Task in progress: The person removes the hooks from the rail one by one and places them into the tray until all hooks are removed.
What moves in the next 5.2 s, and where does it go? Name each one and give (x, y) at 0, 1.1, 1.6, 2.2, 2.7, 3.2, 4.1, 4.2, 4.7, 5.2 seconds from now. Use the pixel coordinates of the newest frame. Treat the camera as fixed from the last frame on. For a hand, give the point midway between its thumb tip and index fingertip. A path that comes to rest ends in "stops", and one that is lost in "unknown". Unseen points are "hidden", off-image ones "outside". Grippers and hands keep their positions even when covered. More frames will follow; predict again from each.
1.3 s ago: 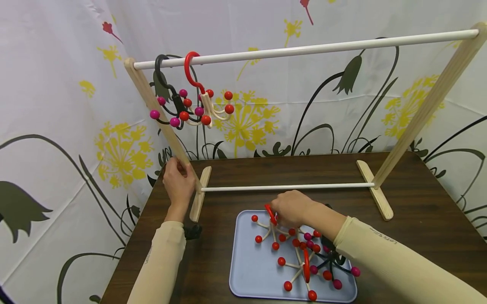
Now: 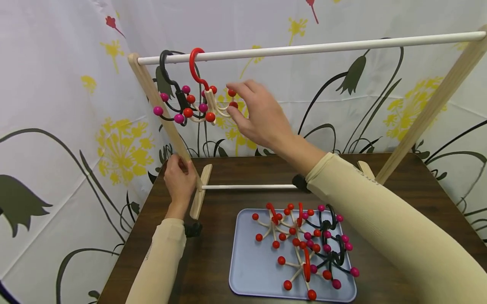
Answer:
red and cream multi-prong hook: (208, 94) (219, 93) (241, 78) (267, 123) (269, 224) (259, 274) (264, 281) (266, 278) (273, 269) (273, 267)
right hand: (219, 101) (209, 96) (230, 81) (255, 125) (256, 221) (245, 275) (249, 284) (250, 282) (259, 268) (258, 266)

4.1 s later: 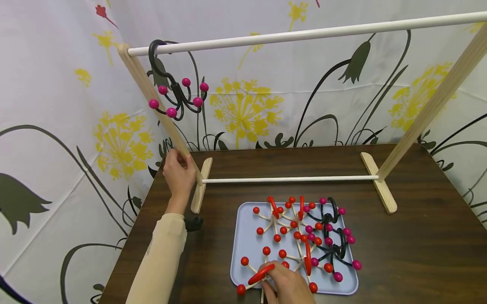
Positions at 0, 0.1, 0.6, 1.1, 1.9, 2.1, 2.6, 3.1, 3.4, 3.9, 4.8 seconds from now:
red and cream multi-prong hook: (264, 275) (266, 273) (274, 263) stops
right hand: (249, 278) (250, 277) (259, 263) (258, 260) (268, 285) (272, 260) (240, 162) (201, 107) (182, 97) (171, 94) unknown

